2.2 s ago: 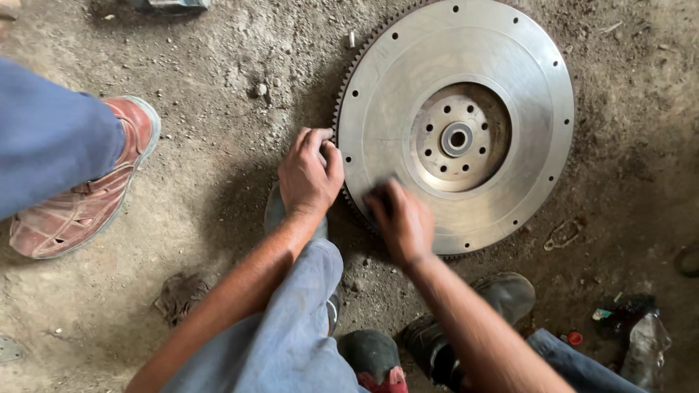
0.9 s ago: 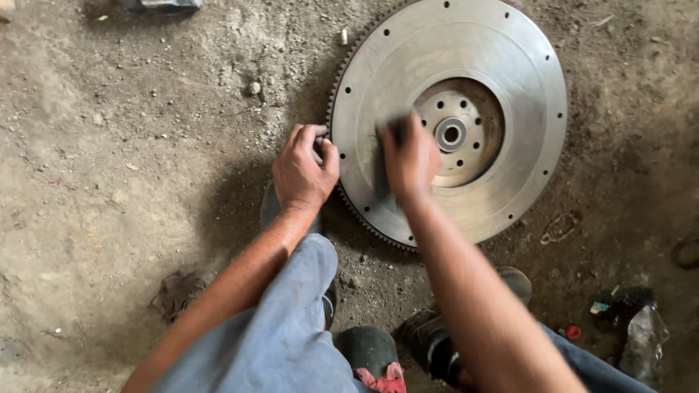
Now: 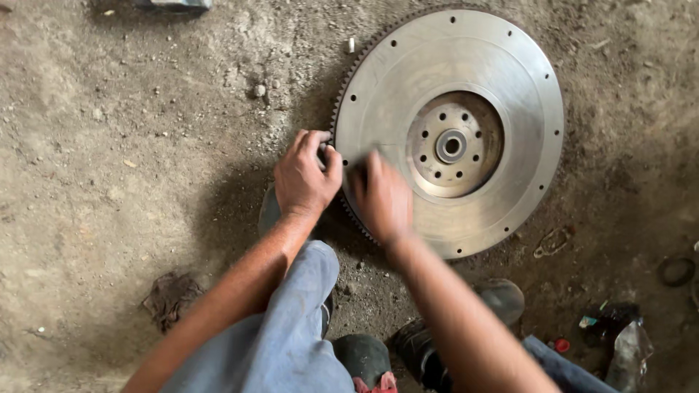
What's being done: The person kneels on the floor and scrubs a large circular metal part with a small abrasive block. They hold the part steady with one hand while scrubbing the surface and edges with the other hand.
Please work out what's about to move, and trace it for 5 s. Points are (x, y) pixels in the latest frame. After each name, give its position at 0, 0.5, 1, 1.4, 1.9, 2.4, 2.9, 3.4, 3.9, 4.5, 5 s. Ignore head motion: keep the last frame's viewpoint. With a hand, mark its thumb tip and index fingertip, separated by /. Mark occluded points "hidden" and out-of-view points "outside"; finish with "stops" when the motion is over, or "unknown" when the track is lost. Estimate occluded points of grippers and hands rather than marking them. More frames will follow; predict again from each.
small dark grey abrasive block: (364, 166) (370, 82) (367, 86) (358, 152) (355, 148) (398, 59) (396, 59) (358, 147) (353, 134) (359, 129) (360, 169)
left hand: (329, 147)/(327, 137) (328, 149)/(325, 145) (327, 151)/(321, 140) (327, 151)/(324, 143) (326, 148)/(324, 141) (338, 106)/(334, 90) (341, 96)/(345, 85) (331, 168)/(323, 164) (323, 175)/(320, 158) (328, 173)/(325, 153) (329, 170)/(329, 158)
right hand: (352, 174)/(365, 167) (353, 94)/(369, 90) (350, 88)/(368, 87) (346, 156)/(354, 152) (341, 156)/(348, 150) (383, 57)/(399, 57) (383, 60)/(397, 55) (346, 159)/(355, 152) (339, 138)/(352, 134) (344, 134)/(356, 132) (349, 173)/(355, 168)

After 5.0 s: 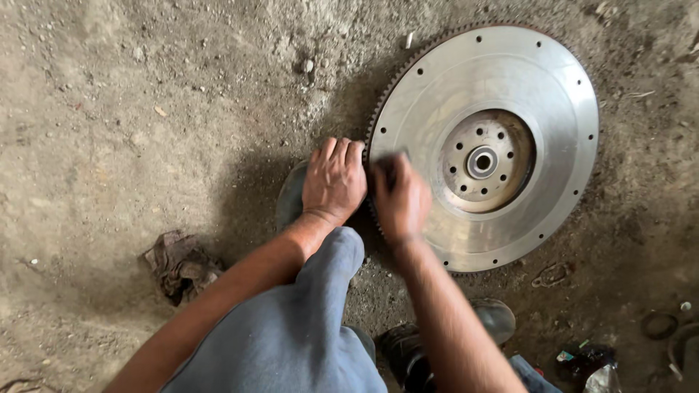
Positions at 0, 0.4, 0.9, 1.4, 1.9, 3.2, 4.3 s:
small dark grey abrasive block: (389, 165) (388, 187) (387, 184) (386, 181) (384, 153) (404, 214) (401, 208)
right hand: (377, 166)/(383, 163) (373, 193)/(380, 187) (371, 185)/(382, 183) (369, 185)/(381, 184) (369, 162)/(380, 157) (387, 222)/(398, 217) (382, 223)/(393, 216)

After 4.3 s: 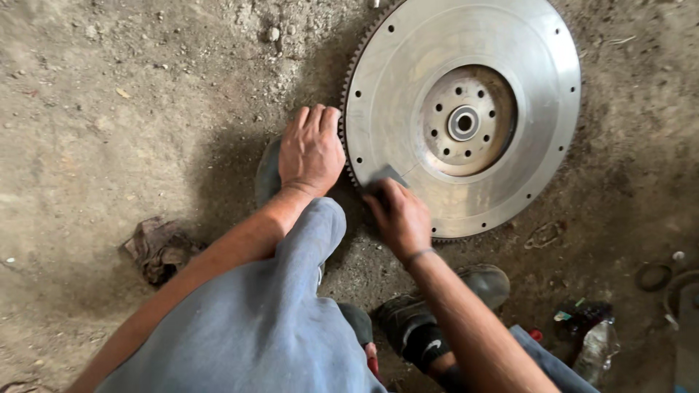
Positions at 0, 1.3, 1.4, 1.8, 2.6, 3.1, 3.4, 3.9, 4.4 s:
small dark grey abrasive block: (384, 181) (376, 163) (381, 173) (375, 134) (385, 158) (386, 161) (375, 170) (380, 109) (386, 118)
right hand: (366, 197)/(377, 190) (361, 171)/(374, 168) (363, 176)/(374, 172) (359, 135)/(373, 135) (368, 161)/(381, 163) (396, 174)/(402, 160) (342, 211)/(378, 169) (352, 156)/(382, 106) (359, 168)/(387, 123)

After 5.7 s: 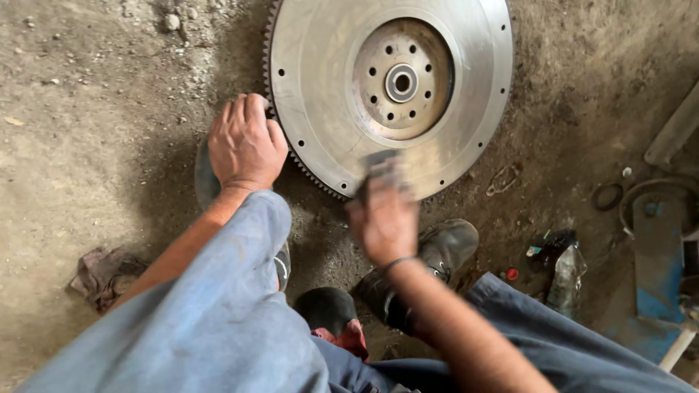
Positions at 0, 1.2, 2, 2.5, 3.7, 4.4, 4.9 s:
small dark grey abrasive block: (381, 169) outside outside (300, 8) (293, 32) (327, 13) (315, 89)
left hand: (264, 118)/(262, 109) (269, 120)/(263, 112) (283, 125)/(273, 117) (287, 124)/(273, 112) (286, 121)/(270, 105) (283, 122)/(273, 113) (278, 116)/(271, 109)
right hand: (352, 204)/(383, 166) outside (314, 22)/outside (302, 52)/(293, 18) (297, 84)/(281, 49) (313, 60)/(321, 0) (310, 142)/(298, 91)

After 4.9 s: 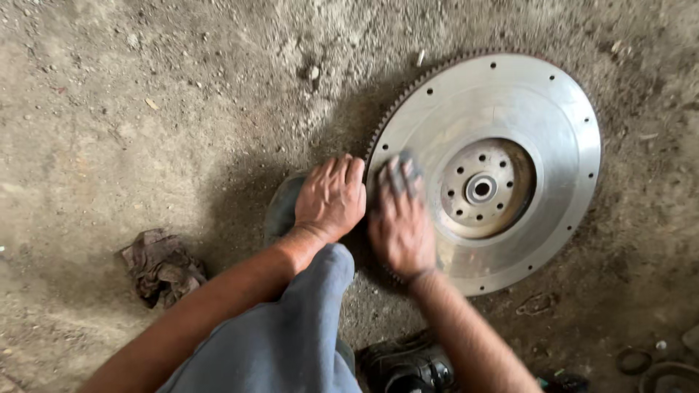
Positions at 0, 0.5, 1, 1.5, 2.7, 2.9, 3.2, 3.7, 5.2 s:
small dark grey abrasive block: (400, 170) (395, 159) (414, 138) (410, 122) (414, 149) (425, 250) (418, 140) (416, 219) (412, 211)
large round metal flywheel: (482, 182) (479, 186) (478, 187) (480, 184) (485, 190) (486, 188) (484, 180) (500, 190) (500, 190)
left hand: (357, 179)/(354, 171) (353, 178)/(355, 173) (351, 177)/(354, 169) (357, 176)/(360, 164) (359, 172)/(368, 148) (361, 173)/(369, 149) (359, 173)/(363, 148) (364, 148)/(366, 128) (373, 140)/(367, 133)
right hand: (375, 211)/(384, 166) (376, 197)/(384, 153) (408, 166)/(409, 128) (396, 155)/(396, 113) (385, 181)/(404, 144) (381, 262)/(415, 231) (373, 162)/(405, 129) (387, 248)/(406, 215) (387, 234)/(394, 214)

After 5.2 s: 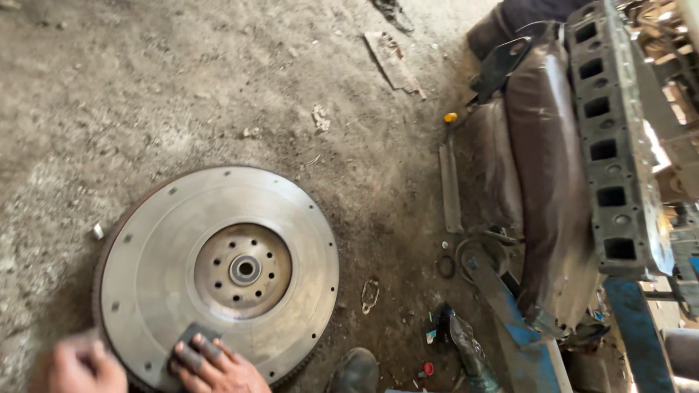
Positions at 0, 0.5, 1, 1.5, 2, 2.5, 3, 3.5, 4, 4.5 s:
small dark grey abrasive block: (197, 344) (192, 356) (166, 352) (186, 365) (201, 364) (130, 302) (124, 250) (127, 271) (173, 351) (189, 357)
left hand: (98, 331)/(87, 331) (81, 307)/(71, 299) (84, 293)/(84, 292) (92, 333)/(85, 337) (85, 353)/(79, 351) (93, 358)/(82, 343) (99, 359)/(86, 349) (105, 359)/(96, 351) (104, 356)/(94, 351) (96, 354)/(84, 349)
right hand: (193, 386)/(180, 364) (189, 381)/(174, 374) (165, 392)/(147, 381) (199, 387)/(171, 382) outside/(185, 380) (121, 351)/(108, 306) (119, 297)/(108, 256) (122, 314)/(106, 276) outside/(152, 369) outside/(170, 372)

